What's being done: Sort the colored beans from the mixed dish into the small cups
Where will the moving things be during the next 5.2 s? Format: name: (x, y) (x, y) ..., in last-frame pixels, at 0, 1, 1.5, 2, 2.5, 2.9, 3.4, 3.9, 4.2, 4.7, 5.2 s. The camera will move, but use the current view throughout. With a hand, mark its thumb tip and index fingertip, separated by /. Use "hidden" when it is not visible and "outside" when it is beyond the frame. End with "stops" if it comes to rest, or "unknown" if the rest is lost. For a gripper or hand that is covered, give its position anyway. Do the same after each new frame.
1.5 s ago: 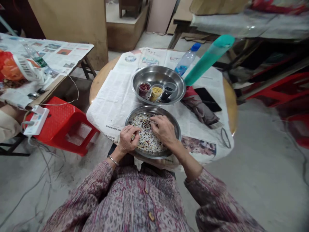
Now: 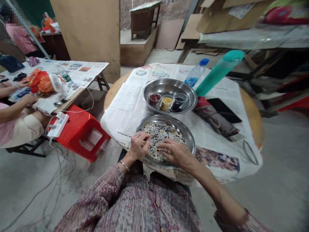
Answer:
right hand: (160, 150)/(156, 149) (153, 141)/(147, 138) (162, 133)/(159, 132) (163, 139)/(158, 138) (153, 143)/(149, 141) (155, 140)/(149, 139) (154, 141)/(150, 141) (162, 143)/(154, 140) (162, 133)/(162, 128) (146, 145)/(143, 147) (169, 153)/(169, 155)

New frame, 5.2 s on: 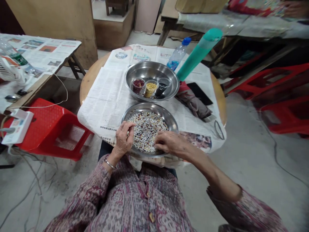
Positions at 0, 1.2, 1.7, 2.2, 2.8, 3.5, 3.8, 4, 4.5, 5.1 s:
left hand: (133, 127)/(137, 127) (142, 125)/(148, 119) (138, 135)/(144, 133) (147, 133)/(148, 134) (151, 131)/(153, 134) (145, 126)/(150, 126) (168, 136)/(171, 125) (164, 132)/(163, 127) (147, 132)/(142, 136) (135, 83)/(137, 85)
right hand: (155, 142)/(155, 145) (151, 124)/(146, 122) (160, 134)/(152, 130) (166, 133)/(159, 127) (163, 131)/(157, 125) (185, 110)/(162, 112) (179, 113)/(159, 114) (177, 113)/(155, 112) (161, 135)/(160, 135) (159, 134)/(159, 134)

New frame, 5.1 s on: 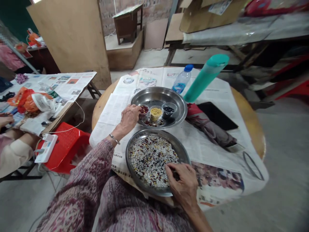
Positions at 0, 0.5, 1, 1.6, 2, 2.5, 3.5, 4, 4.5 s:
left hand: (139, 111)/(141, 113) (142, 109)/(144, 111) (145, 108)/(146, 110) (158, 165)/(158, 165) (163, 162)/(165, 150) (146, 168)/(146, 153) (146, 170)/(152, 170) (146, 167)/(144, 167) (139, 167)/(139, 170)
right hand: (166, 167)/(166, 167) (167, 165)/(167, 167) (168, 166)/(167, 167) (168, 166)/(166, 167) (168, 167)/(166, 168) (167, 166)/(165, 167) (161, 175)/(154, 172) (154, 165)/(148, 163) (146, 156)/(145, 154)

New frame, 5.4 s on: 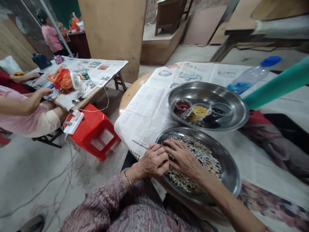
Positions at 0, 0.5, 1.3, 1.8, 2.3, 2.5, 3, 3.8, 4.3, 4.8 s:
left hand: (169, 162)/(166, 162) (170, 163)/(165, 163) (170, 160)/(171, 155) (170, 159)/(171, 155) (170, 158)/(171, 155) (170, 157)/(172, 151) (171, 158)/(173, 152) (172, 160)/(171, 156) stops
right hand: (167, 155)/(161, 150) (187, 153)/(188, 150) (167, 147)/(166, 144) (181, 170)/(176, 160) (190, 144)/(187, 139) (167, 148)/(167, 140) (188, 176)/(184, 175) (166, 166)/(162, 161) (199, 181)/(201, 184) (193, 148)/(196, 141)

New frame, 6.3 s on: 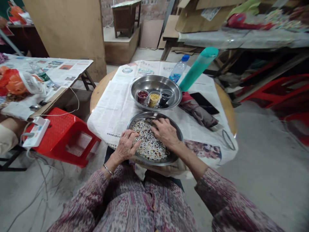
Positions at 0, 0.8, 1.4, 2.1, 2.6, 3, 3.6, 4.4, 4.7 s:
pinch of yellow beans: hidden hidden hidden (160, 100) (152, 97) (153, 95) hidden hidden hidden
left hand: (139, 141)/(140, 138) (141, 142)/(141, 142) (140, 141)/(140, 145) (140, 141)/(139, 145) (140, 141)/(139, 145) (140, 141)/(139, 145) (140, 140)/(139, 145) (140, 146)/(144, 141) (155, 146)/(160, 146)
right hand: (151, 127)/(149, 123) (156, 146)/(154, 148) (149, 135)/(147, 132) (161, 101)/(157, 102) (153, 97)/(151, 97) (155, 96)/(153, 97) (149, 146)/(147, 149) (163, 140)/(159, 140) (168, 145)/(162, 143)

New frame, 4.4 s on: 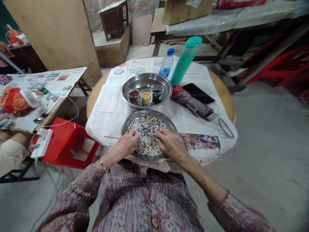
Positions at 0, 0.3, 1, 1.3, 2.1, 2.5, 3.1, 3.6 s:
left hand: (137, 146)/(139, 140) (150, 144)/(155, 143) (156, 144)/(159, 146) (161, 141)/(166, 136) (154, 137)/(159, 138) (152, 138)/(152, 122) (143, 142)/(146, 146) (149, 135)/(153, 137)
right hand: (158, 137)/(154, 137) (162, 141)/(157, 140) (165, 142)/(160, 138) (166, 142)/(163, 134) (165, 142)/(162, 135) stops

